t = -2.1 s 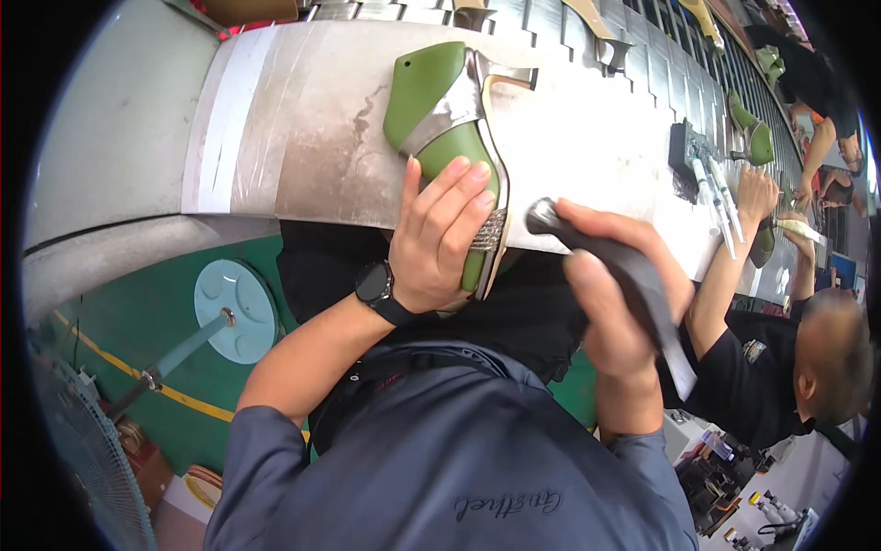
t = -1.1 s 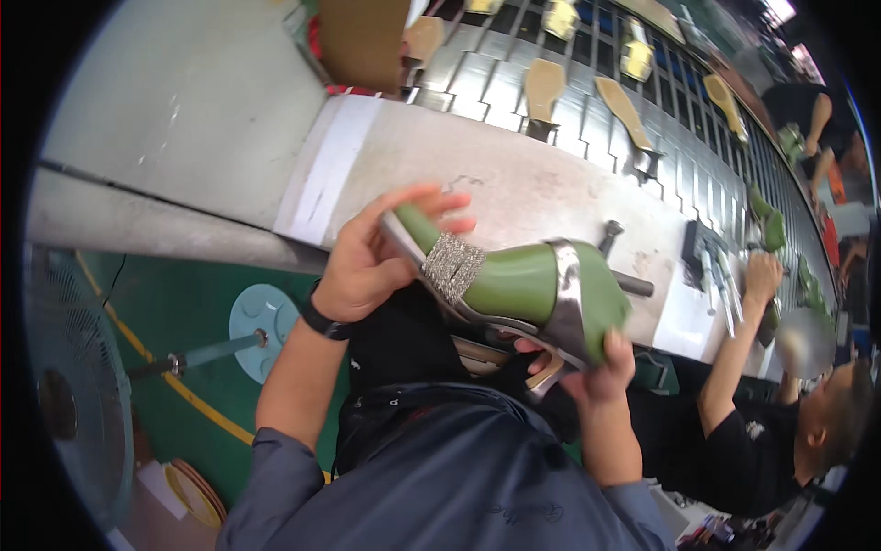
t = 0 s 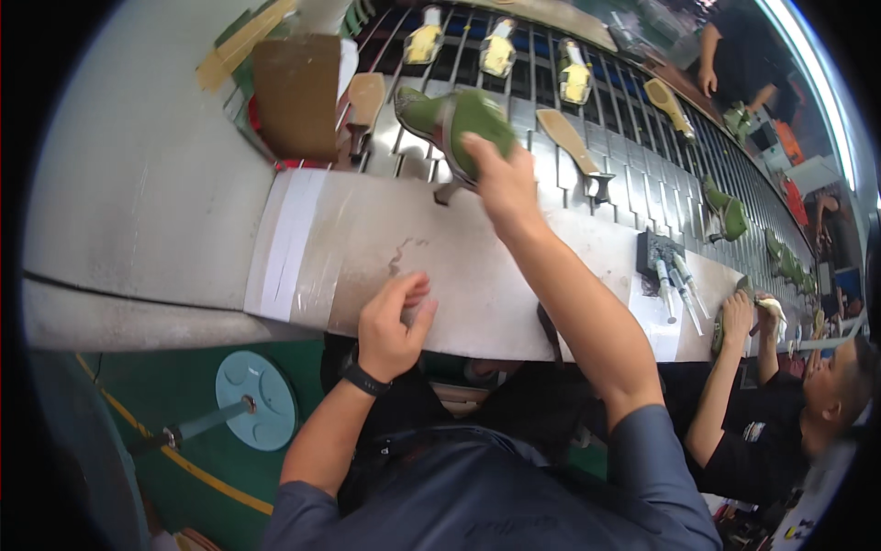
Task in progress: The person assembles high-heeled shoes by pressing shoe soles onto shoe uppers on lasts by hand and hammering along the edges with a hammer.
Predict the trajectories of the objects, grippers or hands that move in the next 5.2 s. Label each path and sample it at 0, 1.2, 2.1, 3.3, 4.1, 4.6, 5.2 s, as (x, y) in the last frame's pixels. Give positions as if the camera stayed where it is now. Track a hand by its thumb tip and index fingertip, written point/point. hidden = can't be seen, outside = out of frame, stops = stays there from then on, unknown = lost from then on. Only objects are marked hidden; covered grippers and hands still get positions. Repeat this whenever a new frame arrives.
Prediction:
green shoe last with silver rhinestone upper: (574, 76) (574, 76) (580, 77) (381, 281) (369, 295) (369, 295) (351, 266)
tan sole with silver heel: (571, 145) (572, 54) (576, 54) (476, 235) (468, 262) (468, 262) (461, 246)
left hand: (431, 301)/(422, 270) (433, 326)/(432, 312) (425, 311)/(422, 299) (377, 339)/(354, 281) (466, 435)/(483, 400) (462, 428)/(457, 408) (319, 329)/(298, 309)
right hand: (471, 132)/(470, 130) (598, 55)/(597, 47) (581, 82)/(601, 83) (476, 234)/(507, 207) (398, 431)/(385, 375) (455, 366)/(466, 326) (462, 263)/(465, 286)

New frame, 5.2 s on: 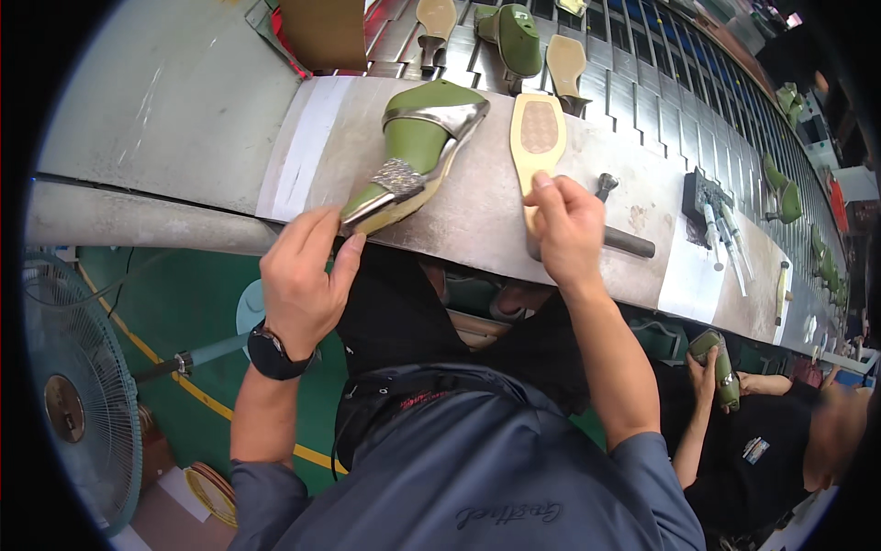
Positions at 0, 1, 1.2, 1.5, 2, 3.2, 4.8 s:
green shoe last with silver rhinestone upper: (416, 152) (498, 187) (490, 188) (494, 185) (516, 142) (546, 138) (551, 189)
tan sole with silver heel: (537, 154) (546, 171) (541, 178) (546, 187) (551, 275) (562, 255) (632, 192)
left hand: (363, 234)/(341, 210) (465, 282)/(523, 246) (477, 281)/(521, 245) (483, 282)/(519, 242) (507, 234)/(571, 197) (609, 249)/(612, 115) (618, 60)/(646, 55)
right hand: (534, 177)/(533, 203) (543, 222)/(552, 215) (537, 270)/(562, 234) (545, 273)/(566, 244) (538, 286)/(524, 284) (549, 283)/(511, 275) (645, 184)/(590, 183)

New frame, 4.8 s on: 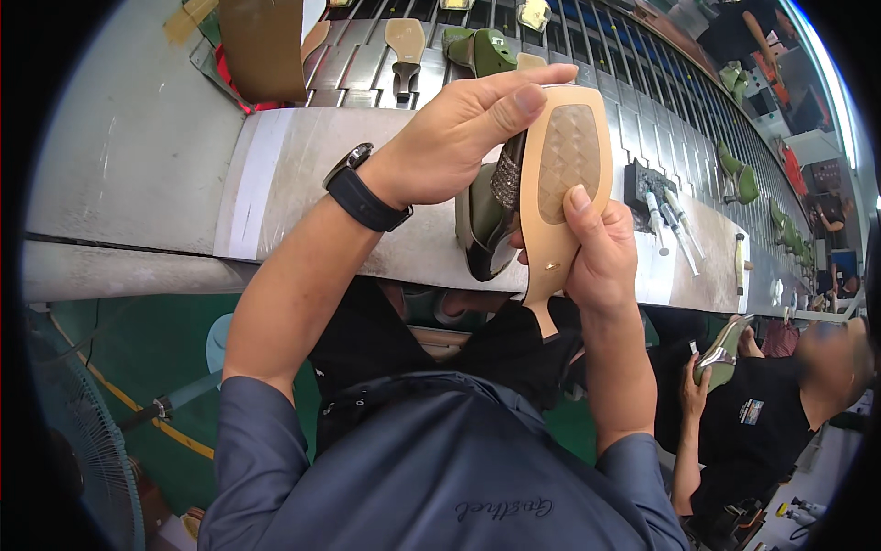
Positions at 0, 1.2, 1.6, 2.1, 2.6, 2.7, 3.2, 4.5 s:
green shoe last with silver rhinestone upper: (496, 200) (438, 238) (433, 231) (433, 212) (455, 158) (457, 158) (502, 232) (409, 258)
tan sole with silver heel: (562, 193) (407, 300) (383, 278) (477, 182) (413, 167) (414, 169) (521, 193) (436, 263)
left hand: (539, 88)/(571, 74) (403, 217)/(387, 200) (384, 198)/(383, 167) (477, 46)/(497, 43) (417, 40)/(444, 30) (409, 35)/(445, 27) (372, 113)/(443, 137) (384, 138)/(463, 162)
right hand: (576, 185)/(530, 190) (427, 312)/(451, 324) (417, 285)/(445, 298) (498, 192)/(472, 215) (426, 194)/(433, 230) (426, 199)/(439, 233) (622, 170)/(603, 148) (453, 210)/(445, 178)

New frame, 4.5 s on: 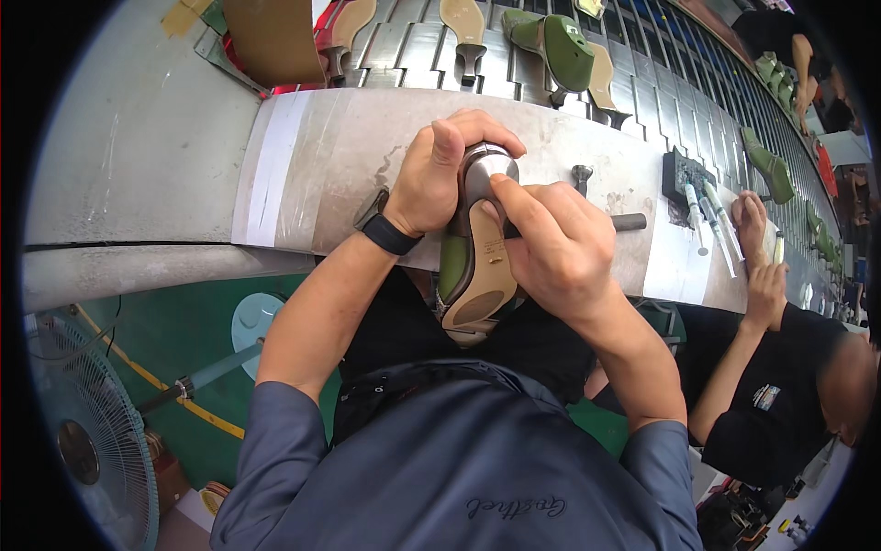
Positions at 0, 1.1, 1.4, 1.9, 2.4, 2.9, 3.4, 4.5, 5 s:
green shoe last with silver rhinestone upper: (457, 255) (466, 216) (473, 218) (474, 218) (474, 221) (454, 206) (435, 173) (417, 183) (425, 186)
tan sole with silver heel: (486, 262) (506, 223) (511, 226) (513, 227) (512, 234) (491, 218) (434, 206) (416, 225) (417, 229)
left hand: (435, 127)/(514, 150) (521, 89)/(530, 105) (524, 136)/(526, 108) (526, 154)/(529, 108) (524, 138)/(529, 104) (478, 132)/(468, 84) (417, 240)/(390, 176) (425, 247)/(399, 195) (430, 252)/(402, 201)
right hand: (504, 204)/(500, 172) (510, 163)/(524, 166) (521, 148)/(512, 167) (504, 164)/(517, 178) (499, 176)/(521, 174) (466, 164)/(492, 154) (458, 201)/(461, 138) (435, 215)/(428, 162) (434, 207)/(438, 166)

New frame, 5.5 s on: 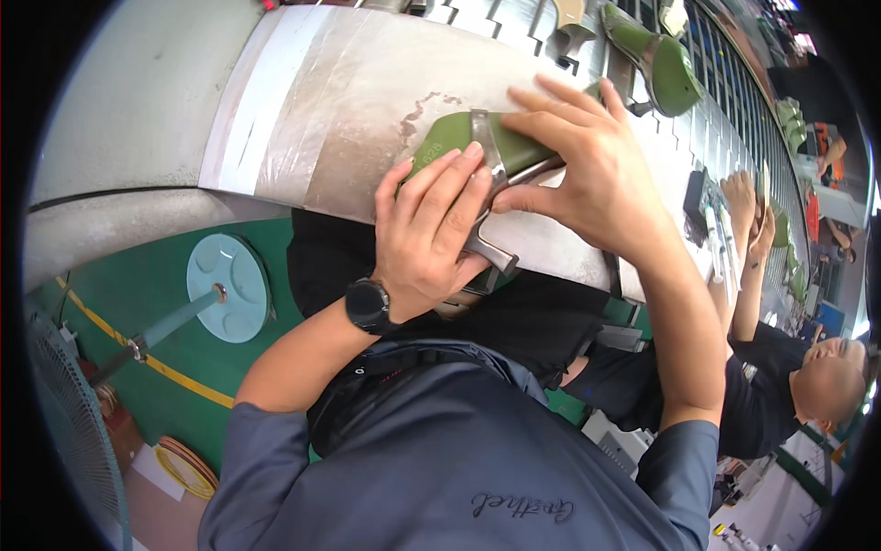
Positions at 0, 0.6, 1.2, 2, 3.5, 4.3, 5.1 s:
black cobbler's hammer: (613, 273) (611, 229) (642, 225) (667, 161) (676, 117) (636, 229) (561, 291)
green shoe last with silver rhinestone upper: (496, 145) (522, 141) (533, 151) (532, 148) (548, 155) (550, 153) (519, 162)
tan sole with silver heel: (516, 186) (543, 167) (559, 161) (545, 179) (563, 165) (567, 152) (527, 194)
left hand: (499, 239)/(482, 171) (519, 179)/(517, 106) (566, 178)/(552, 94) (574, 160)/(551, 107) (562, 191)/(555, 101) (562, 191)/(552, 104) (534, 162)/(523, 122)
right hand: (511, 179)/(520, 115) (638, 243)/(629, 201) (595, 207)/(602, 188) (633, 145)/(619, 123) (624, 105)/(617, 93) (589, 203)/(603, 173) (522, 260)/(538, 224)

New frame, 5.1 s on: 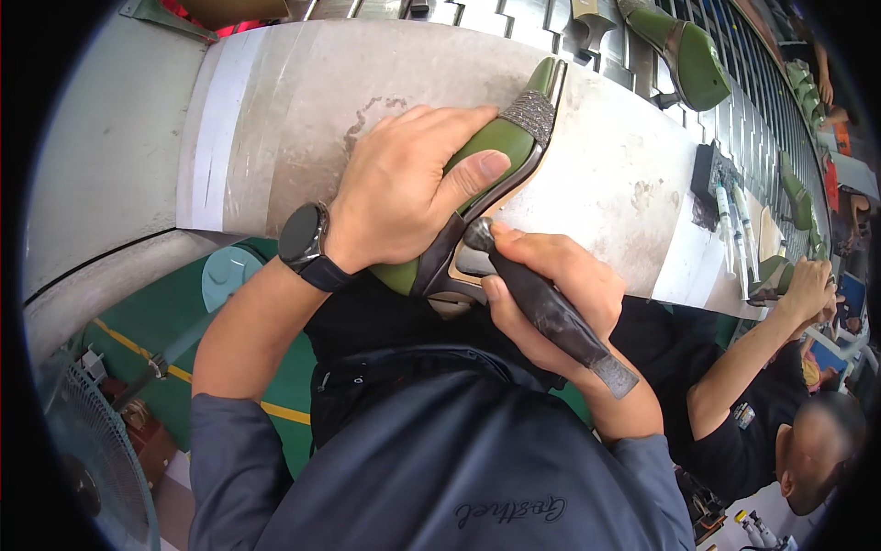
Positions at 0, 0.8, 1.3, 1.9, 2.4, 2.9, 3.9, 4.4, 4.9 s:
black cobbler's hammer: (544, 306) (622, 223) (638, 141) (626, 124) (621, 130) (678, 454) (524, 339) (514, 351) (518, 322)
green shoe last with silver rhinestone upper: (485, 158) (508, 153) (483, 145) (480, 161) outside (436, 151) (383, 187) stops
tan sole with silver heel: (498, 196) (521, 179) (506, 159) (503, 165) (414, 18) (580, 194) (436, 197) (442, 197) (442, 187)
left hand: (498, 159)/(489, 109) (521, 199)/(504, 77) (514, 169)/(520, 81) (502, 168)/(500, 75) (490, 44)/outside (570, 223)/(630, 39) (456, 277)/(395, 238) (445, 277)/(411, 249) (433, 272)/(419, 253)
right hand: (494, 274)/(507, 234) (570, 202)/(577, 168) (568, 134)/(569, 103) (560, 120)/(559, 97) (574, 108)/(577, 92) (592, 459)/(673, 370) (493, 320)/(484, 287) (491, 343)/(486, 307) (506, 320)/(493, 284)

